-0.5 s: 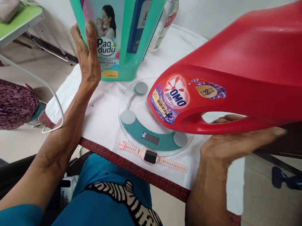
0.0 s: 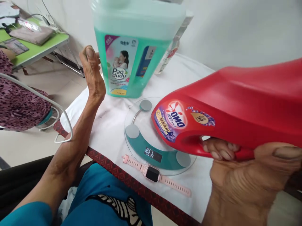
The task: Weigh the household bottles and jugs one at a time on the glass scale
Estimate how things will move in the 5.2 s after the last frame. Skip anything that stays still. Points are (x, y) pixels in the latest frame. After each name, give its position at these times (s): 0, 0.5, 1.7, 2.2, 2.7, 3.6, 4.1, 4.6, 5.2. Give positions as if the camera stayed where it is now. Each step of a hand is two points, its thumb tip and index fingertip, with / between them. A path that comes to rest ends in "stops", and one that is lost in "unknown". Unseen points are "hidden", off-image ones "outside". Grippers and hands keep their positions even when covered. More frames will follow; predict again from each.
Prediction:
red OMO detergent jug: (231, 110) (207, 71) (98, 91) (99, 91) (99, 85) (99, 71) (98, 71) (98, 71) (100, 75)
blue motor oil bottle: hidden hidden (140, 14) (139, 15) (146, 16) (215, 108) (215, 103) stops
left hand: (79, 47)/(92, 48) outside/(36, 48) (110, 116)/(85, 96) (111, 114)/(98, 94) unknown

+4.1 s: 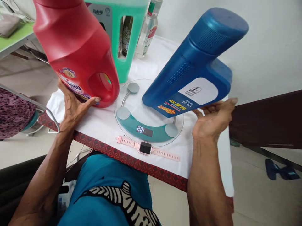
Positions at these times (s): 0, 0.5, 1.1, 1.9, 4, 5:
green Paodudu detergent jug: (120, 31) (120, 31) (120, 31) (120, 31) (120, 31) (118, 8)
blue motor oil bottle: (191, 72) (191, 72) (191, 72) (191, 74) (248, 16) (248, 16)
left hand: (103, 100)/(70, 77) (104, 100)/(68, 74) (130, 118)/(130, 97) (133, 121)/(133, 98) (141, 132)/(136, 101) (142, 129)/(136, 102)
right hand: (242, 95)/(210, 103) (208, 99)/(194, 110) (205, 98)/(194, 110) (238, 87)/(219, 78) (208, 19)/(245, 5) outside

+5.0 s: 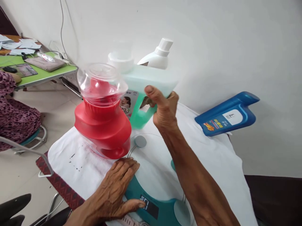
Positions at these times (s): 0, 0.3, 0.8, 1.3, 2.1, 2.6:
green Paodudu detergent jug: (139, 88) (180, 90) (219, 148) (216, 141) (218, 128) (219, 113)
left hand: (144, 206)/(141, 165) (146, 216)/(142, 165) outside/(144, 173) outside/(143, 165) (144, 221)/(145, 164) (142, 215)/(138, 173)
right hand: (146, 84)/(149, 92) (204, 93)/(215, 112) outside outside outside (235, 198)/(213, 190)

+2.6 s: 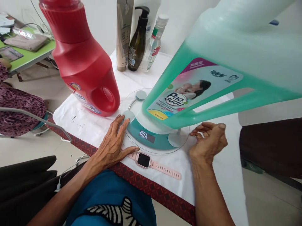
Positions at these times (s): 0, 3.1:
left hand: (139, 148)/(132, 118) (131, 141)/(127, 119)
right hand: (221, 123)/(203, 125) (152, 19)/(159, 23)

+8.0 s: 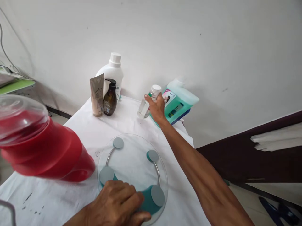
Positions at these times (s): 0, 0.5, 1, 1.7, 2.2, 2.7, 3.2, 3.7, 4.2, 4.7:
small clear bottle with red label: (148, 102) (151, 95) stops
dark brown pump bottle: (110, 99) (110, 99) (110, 99) (122, 100) (152, 159) (156, 167) stops
right hand: (147, 94)/(152, 95) (150, 88)/(155, 87) (129, 82)/(135, 82) (120, 84)/(125, 88) (158, 145)/(158, 139) (170, 174)/(166, 146) (182, 175)/(165, 172) (187, 174)/(169, 170) (182, 173)/(169, 169) (186, 177)/(176, 166)

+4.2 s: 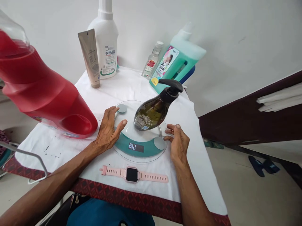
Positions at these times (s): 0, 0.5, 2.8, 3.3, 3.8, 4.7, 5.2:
red OMO detergent jug: (45, 94) (45, 94) (45, 94) (59, 104) (74, 35) (172, 103) (183, 101)
right hand: (177, 124)/(167, 126) (180, 123)/(172, 120) (106, 92)/(115, 87) (61, 113)/(76, 116) (33, 47)/(104, 89) (187, 111)/(186, 135) (188, 129)/(175, 139)

